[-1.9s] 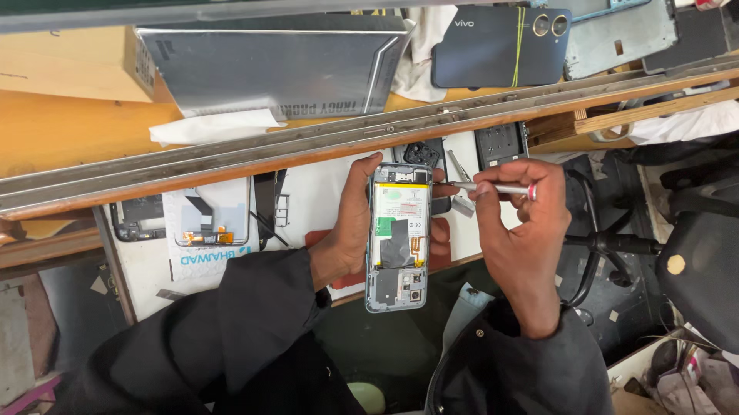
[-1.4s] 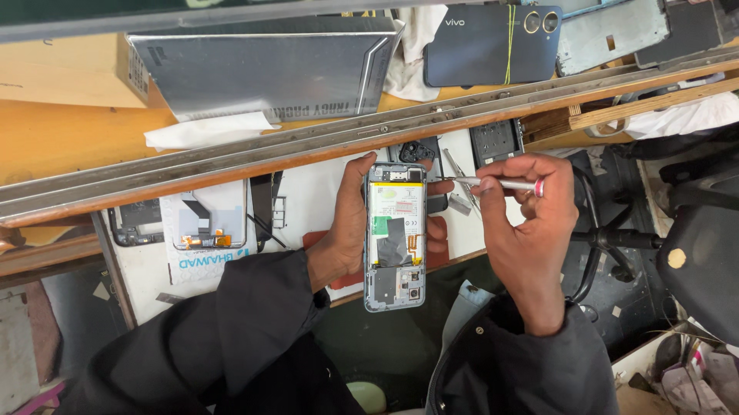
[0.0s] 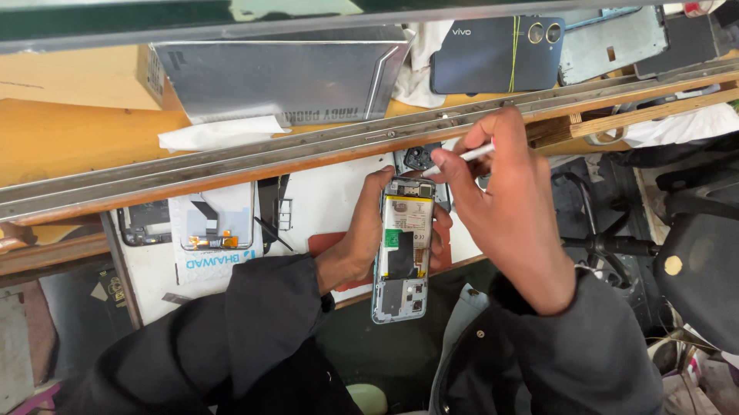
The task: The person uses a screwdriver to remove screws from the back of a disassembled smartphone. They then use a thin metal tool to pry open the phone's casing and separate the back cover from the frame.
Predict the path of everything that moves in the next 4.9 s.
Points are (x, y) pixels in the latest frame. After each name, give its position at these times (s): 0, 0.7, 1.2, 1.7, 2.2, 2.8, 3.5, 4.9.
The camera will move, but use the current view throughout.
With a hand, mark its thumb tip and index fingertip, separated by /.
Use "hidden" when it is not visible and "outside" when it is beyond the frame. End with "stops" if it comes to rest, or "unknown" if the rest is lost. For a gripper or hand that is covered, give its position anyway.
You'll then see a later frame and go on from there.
silver screwdriver with pink cap: (457, 160) (462, 170) (477, 178) (490, 188) (461, 194) (438, 185) (449, 184) (454, 194)
left hand: (387, 169)/(441, 196) (387, 168)/(446, 190) (389, 168)/(445, 181) (384, 165)/(445, 176) (387, 169)/(447, 183) (382, 167)/(437, 218) (384, 171)/(441, 189) (390, 169)/(444, 184)
right hand: (442, 156)/(473, 146) (465, 187)/(473, 154) (463, 172)/(490, 158) (483, 187)/(512, 175) (440, 184)/(470, 182) (429, 202)/(441, 182) (427, 189)/(446, 149) (459, 206)/(469, 169)

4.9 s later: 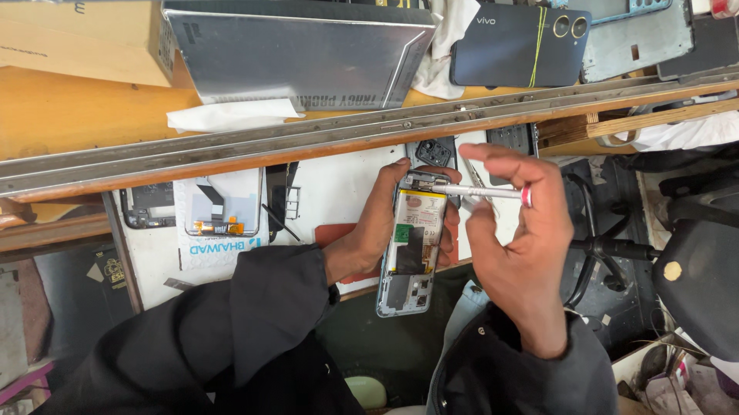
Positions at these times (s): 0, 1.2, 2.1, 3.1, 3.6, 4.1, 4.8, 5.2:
light blue smartphone with exposed battery: (413, 243) (412, 246) (412, 247) (411, 246) (411, 244) (428, 245) (457, 220) (460, 221)
silver screwdriver with pink cap: (476, 191) (476, 182) (465, 176) (478, 180) (544, 195) (480, 256) (463, 272) (475, 281)
left hand: (404, 162)/(458, 181) (395, 153)/(458, 202) (395, 152)/(450, 218) (400, 154)/(456, 202) (393, 157)/(457, 179) (402, 149)/(456, 167) (395, 147)/(445, 136) (394, 149)/(443, 140)
right hand: (479, 204)/(495, 166) (457, 176)/(490, 178) (462, 181)/(489, 172) (470, 183)/(496, 170) (534, 198)/(534, 186) (433, 263)/(433, 223) (465, 262)/(444, 217) (466, 259)/(452, 225)

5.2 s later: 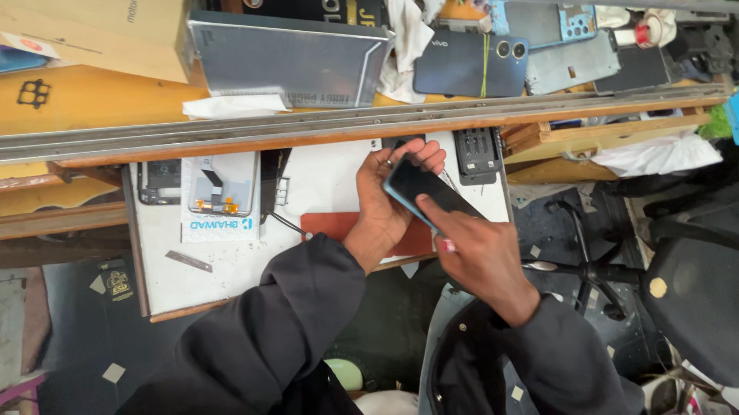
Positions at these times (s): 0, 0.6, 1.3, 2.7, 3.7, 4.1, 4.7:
light blue smartphone with exposed battery: (436, 202) (459, 191) (444, 202) (417, 215) (406, 224) stops
silver screwdriver with pink cap: (448, 246) (486, 231) (444, 247) (493, 211) (435, 183) (453, 167) (475, 177)
left hand: (383, 149)/(422, 141) (380, 135)/(419, 142) (386, 142)/(427, 137) (405, 133)/(449, 153) (409, 152)/(441, 176) (399, 148)/(440, 178) (393, 151)/(435, 175)
right hand: (441, 230)/(425, 196) (463, 213)/(462, 174) (449, 233)/(430, 194) (462, 197)/(467, 191) (427, 180)/(431, 173) (443, 160)/(442, 154) (453, 174)/(449, 164)

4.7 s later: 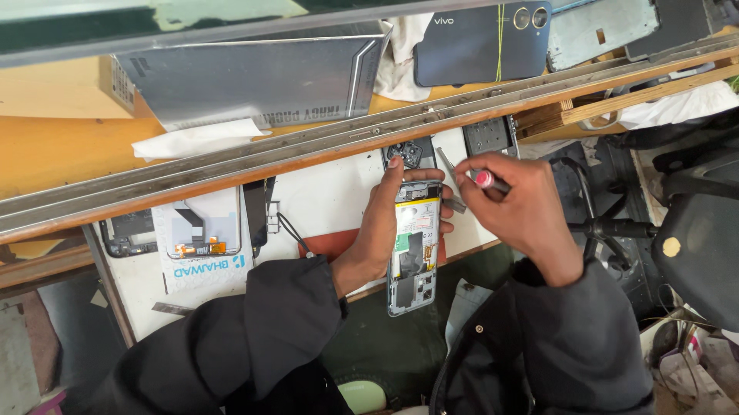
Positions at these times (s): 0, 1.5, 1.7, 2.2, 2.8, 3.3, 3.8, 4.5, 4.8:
silver screwdriver with pink cap: (492, 183) (504, 201) (487, 200) (505, 220) (498, 204) (499, 180) (522, 198) (519, 195) (523, 191)
left hand: (391, 160)/(442, 176) (399, 158)/(455, 178) (402, 158)/(450, 178) (395, 155)/(447, 171) (408, 160)/(454, 179) (412, 165)/(453, 182) (398, 156)/(446, 171) (398, 157)/(445, 172) (406, 161)/(450, 174)
right hand: (465, 180)/(460, 167) (468, 188)/(459, 194) (453, 189)/(455, 191) (472, 223)/(471, 237) (462, 195)/(464, 187) (486, 179)/(482, 180) (539, 185)/(559, 190) (518, 185)/(544, 188) (525, 181)/(550, 184)

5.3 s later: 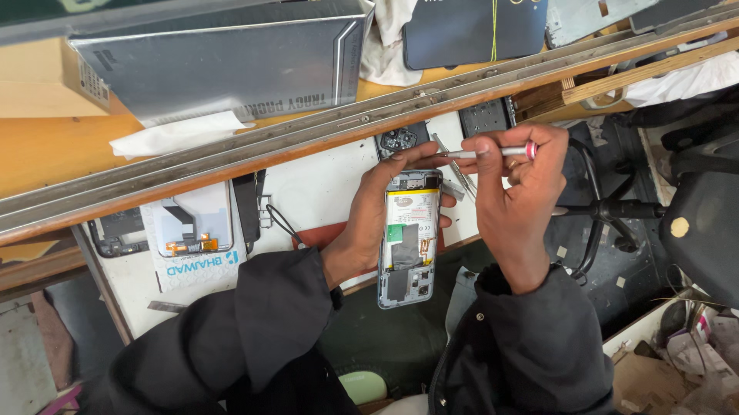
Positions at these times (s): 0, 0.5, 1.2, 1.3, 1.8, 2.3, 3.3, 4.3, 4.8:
silver screwdriver with pink cap: (485, 152) (502, 168) (504, 165) (511, 164) (486, 152) (458, 175) (457, 173) (441, 173) (454, 169)
left hand: (399, 155)/(440, 143) (389, 152)/(425, 138) (388, 150)/(425, 139) (392, 152)/(427, 140) (397, 154)/(442, 144) (386, 143)/(435, 144) (387, 148)/(433, 147) stops
right hand: (481, 141)/(506, 140) (500, 156)/(528, 156) (504, 152)/(533, 155) (508, 151)/(538, 154) (484, 142)/(507, 141) (455, 167)/(482, 155) (451, 166)/(480, 157) (424, 176)/(456, 150) (442, 172)/(478, 149)

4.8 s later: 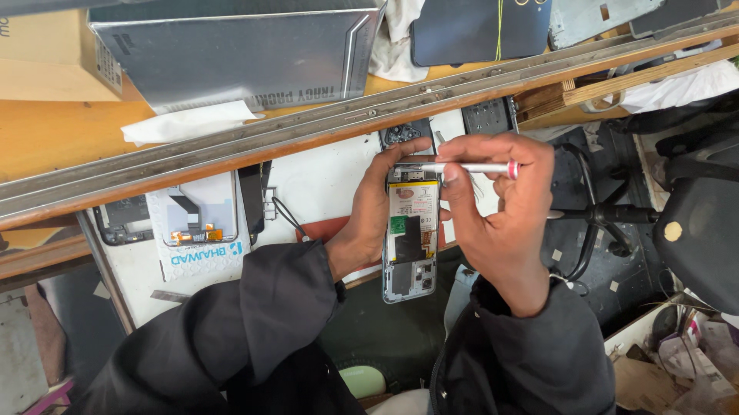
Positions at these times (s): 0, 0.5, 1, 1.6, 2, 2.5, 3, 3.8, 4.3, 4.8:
light blue smartphone with exposed battery: (411, 233) (410, 235) (411, 233) (411, 232) (411, 232) (503, 199) (406, 227) (411, 223) (475, 227) (476, 229)
left hand: (392, 150)/(432, 147) (393, 148)/(433, 145) (392, 149)/(431, 146) (392, 147)/(433, 160) (386, 144)/(435, 151) (376, 140)/(426, 149) (375, 147)/(422, 155) (383, 138)/(427, 146) (438, 177)/(439, 154) (444, 181)/(446, 170)
right hand: (450, 171)/(487, 148) (438, 172)/(473, 154) (444, 170)/(483, 148) (459, 165)/(465, 156) (473, 194)/(471, 199) (500, 224)/(520, 187) (428, 256)/(408, 213) (422, 251)/(418, 202) (470, 254)/(474, 206) (465, 257)/(471, 208)

